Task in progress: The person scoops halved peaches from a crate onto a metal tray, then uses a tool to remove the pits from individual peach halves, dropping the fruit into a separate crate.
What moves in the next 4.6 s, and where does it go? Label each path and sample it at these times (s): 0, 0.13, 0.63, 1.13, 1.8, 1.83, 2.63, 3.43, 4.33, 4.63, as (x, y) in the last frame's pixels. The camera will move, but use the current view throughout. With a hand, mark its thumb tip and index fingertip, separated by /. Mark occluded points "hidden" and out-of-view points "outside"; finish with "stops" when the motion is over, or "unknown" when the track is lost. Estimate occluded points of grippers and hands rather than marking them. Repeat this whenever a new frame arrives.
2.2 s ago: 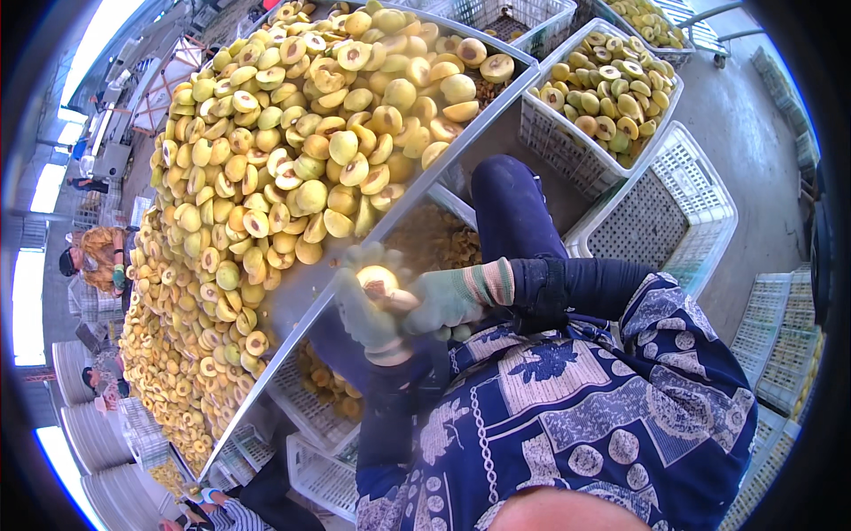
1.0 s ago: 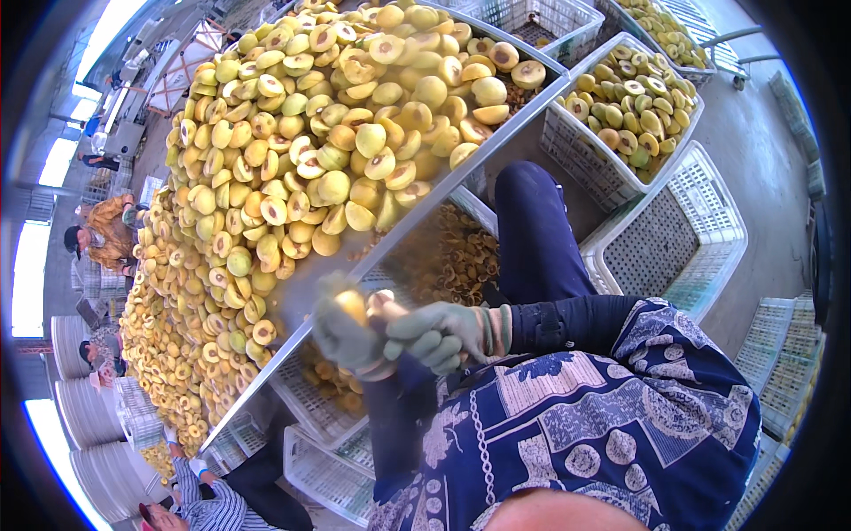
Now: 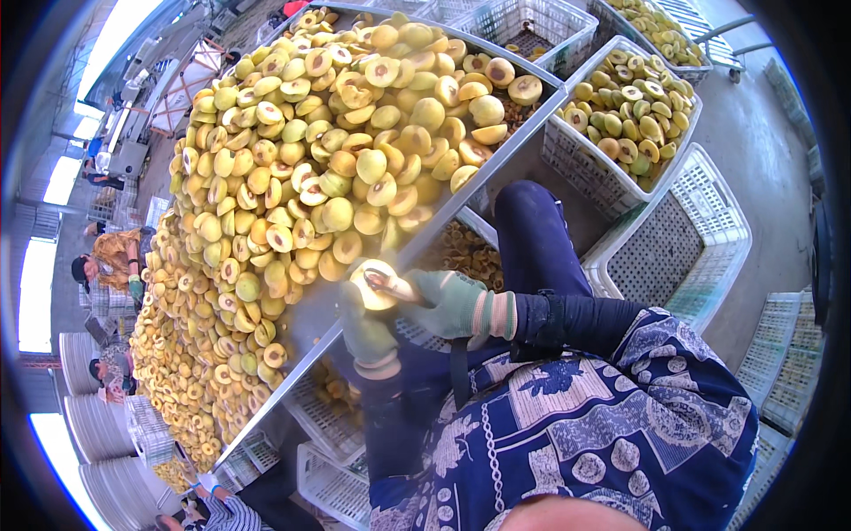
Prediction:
wooden-handled pitting tool: (398, 287) (401, 295) (419, 305) (427, 318) (426, 332) (424, 334) (417, 293) (398, 303) (418, 314) (417, 316)
yellow peach half: (372, 284) (378, 293) (396, 305) (405, 311) (410, 315) (408, 315) (312, 399) hidden hidden hidden
yellow peach half: (331, 265) (331, 265) (331, 265) (331, 265) (331, 265) (331, 265) (331, 265) (382, 284) (394, 308) (397, 309)
left hand: (342, 284)/(367, 259) (346, 293)/(369, 260) (367, 296)/(388, 273) (386, 303)/(384, 270) (385, 302)/(398, 276) (387, 305)/(393, 277) (314, 310)/(301, 304) (360, 280)/(367, 255) (356, 297)/(372, 266) (364, 291)/(381, 268)
right hand: (403, 309)/(404, 293) (408, 318)/(410, 301) (440, 335)/(433, 315) (438, 342)/(437, 339) (437, 356)/(445, 369) (436, 355)/(443, 371) (417, 312)/(422, 323) (400, 324)/(401, 314) (431, 337)/(436, 321) (437, 337)/(438, 324)

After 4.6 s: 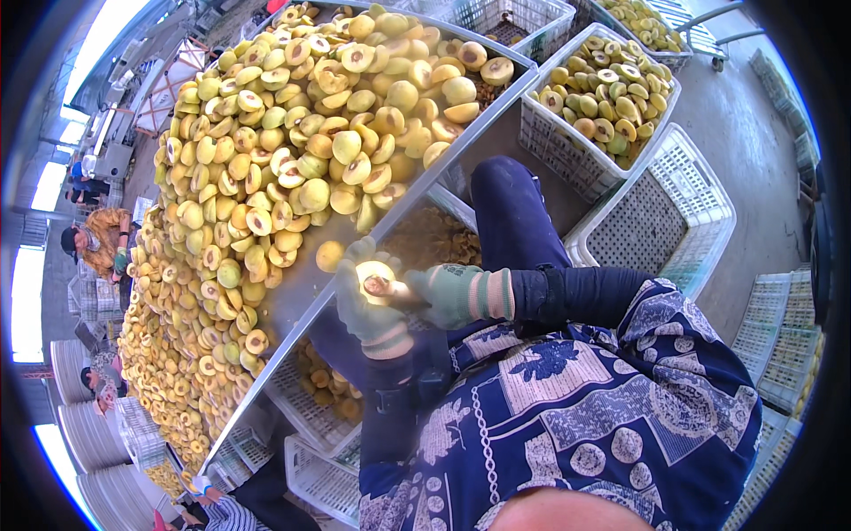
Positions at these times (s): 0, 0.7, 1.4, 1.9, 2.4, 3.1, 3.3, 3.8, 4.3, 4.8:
wooden-handled pitting tool: (395, 289) (399, 287) (410, 302) (397, 299) (413, 283) (380, 284) (384, 290) (391, 280) (397, 254) (398, 250)
yellow peach half: (374, 281) (373, 283) (395, 286) (335, 311) hidden hidden hidden hidden hidden hidden
yellow peach half: (330, 256) (330, 256) (330, 256) (330, 256) (328, 253) (349, 278) (359, 282) (368, 266) (383, 263) (397, 266)
left hand: (340, 262)/(358, 241) (342, 278)/(355, 245) (359, 266)/(382, 248) (328, 296)/(308, 287) (344, 246)/(325, 240) (311, 272)/(344, 241) (325, 274)/(350, 245) (344, 263)/(365, 242) (381, 251)/(386, 234) (397, 242)/(389, 229)
right hand: (415, 310)/(417, 298) (400, 312)/(402, 311) (420, 325)/(421, 327) (406, 311)/(411, 332) (414, 307)/(423, 317) (403, 308)/(389, 302) (411, 304)/(394, 300) (391, 292)/(389, 303) (398, 274)/(398, 270) (399, 253)/(408, 262)

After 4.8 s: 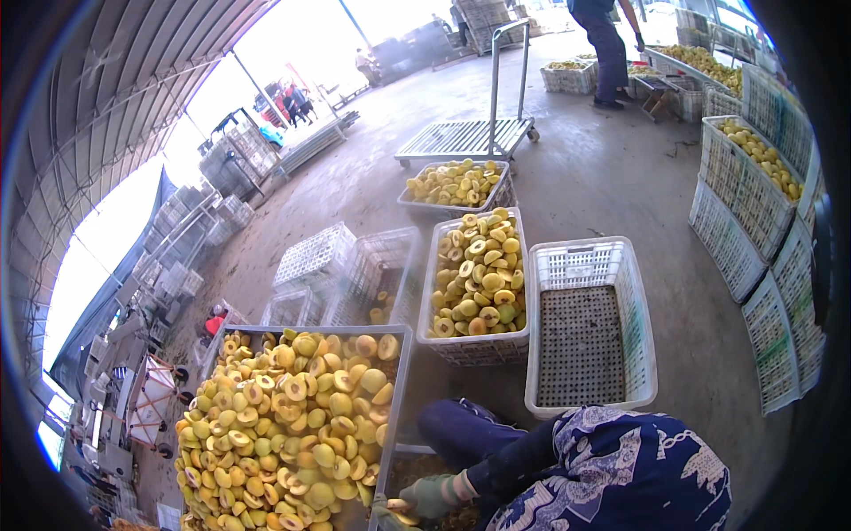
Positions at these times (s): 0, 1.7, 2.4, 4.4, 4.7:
wooden-handled pitting tool: (396, 504) (414, 521) (405, 523) (392, 491) (405, 490)
left hand: (387, 502)/(379, 495) (381, 512)/(369, 500) (394, 515)/(366, 511) (391, 513)/(367, 511) (367, 523)/(360, 500)
right hand: (397, 506)/(411, 508) outside outside (383, 507)/(393, 514) (393, 509)/(398, 511)

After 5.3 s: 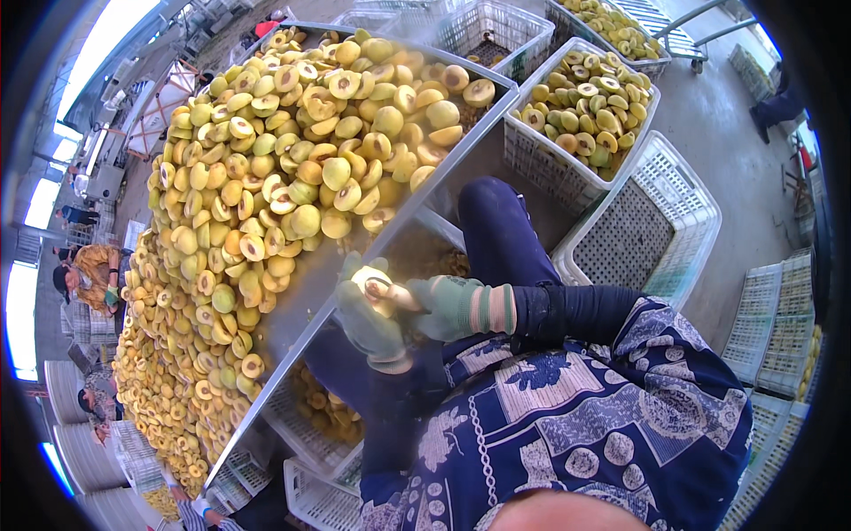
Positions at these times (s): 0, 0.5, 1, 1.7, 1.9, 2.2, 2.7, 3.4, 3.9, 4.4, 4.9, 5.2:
wooden-handled pitting tool: (396, 295) (390, 302) (403, 285) (394, 298) (392, 300) (393, 310) (394, 326) (391, 328) (403, 310) (402, 291) (362, 269) (386, 294)
yellow peach half: (371, 287) (368, 292) (370, 287) (366, 293) (364, 293) (366, 304) (367, 322) (372, 308) hidden hidden hidden hidden
left hand: (346, 287)/(351, 258) (341, 294)/(344, 264) (357, 295)/(359, 258) (347, 291)/(343, 268) (342, 293)/(335, 271) (329, 301)/(343, 272) (329, 308)/(355, 275) (345, 303)/(350, 273) (276, 347)/(269, 347) (276, 244)/(261, 244) (338, 282)/(361, 279) (318, 291)/(335, 260)
right hand: (409, 318)/(410, 307) (400, 320)/(386, 314) (401, 311)/(401, 309) (410, 320)/(417, 304) (405, 322)/(413, 306) (413, 335)/(416, 329) (407, 350)/(411, 351) (403, 336)/(405, 360) (407, 335)/(414, 342) (402, 313)/(411, 319) (373, 280)/(372, 278) (387, 313)/(394, 303)

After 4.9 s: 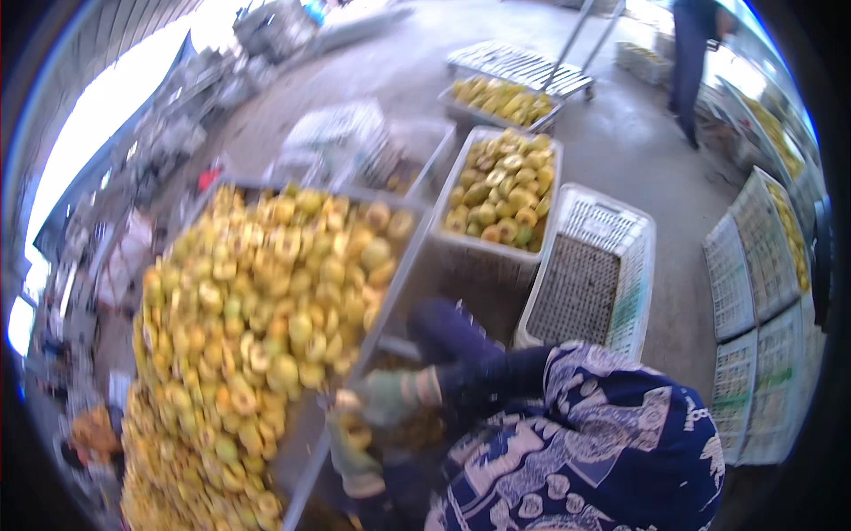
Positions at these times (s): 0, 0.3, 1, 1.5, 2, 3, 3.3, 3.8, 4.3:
wooden-handled pitting tool: (347, 400) (372, 416) (372, 425) (375, 434) (378, 432) (387, 418) (342, 432) (368, 428) (366, 421)
yellow peach half: hidden hidden hidden hidden hidden (260, 436) (312, 439) (341, 429) (344, 427)
left hand: (328, 415)/(348, 408) (313, 425)/(321, 397) (314, 431)/(320, 402) (316, 428)/(328, 402) (328, 420)/(330, 399) (252, 433)/(259, 426) (282, 448)/(296, 415) (312, 431)/(321, 403) (313, 427)/(321, 403)
right hand: (358, 407)/(358, 405) (376, 431)/(381, 422) (383, 442)/(384, 436) (390, 450)/(395, 452) (395, 436)/(405, 455) (390, 437)/(403, 433) (353, 446)/(358, 437) (383, 443)/(383, 435) (376, 437)/(385, 424)

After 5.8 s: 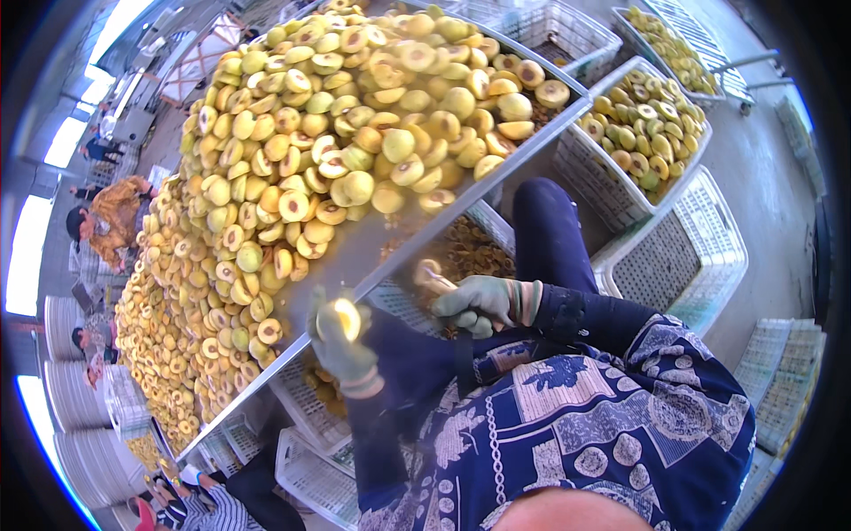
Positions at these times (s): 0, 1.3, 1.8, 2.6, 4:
wooden-handled pitting tool: (437, 283) (420, 247) (427, 282) (437, 300) (414, 284)
yellow peach half: hidden (393, 267) (412, 281) (422, 276) hidden
yellow peach half: hidden (307, 274) (307, 274) (307, 274) (349, 283)
left hand: (323, 309)/(324, 289) (378, 242)/(396, 229) (370, 260)/(404, 240) (387, 255)/(416, 243) (342, 273)/(347, 261)
right hand: (438, 306)/(442, 325) (413, 267)/(412, 263) (429, 311)/(428, 300) (447, 318)/(450, 343) (412, 312)/(418, 314)

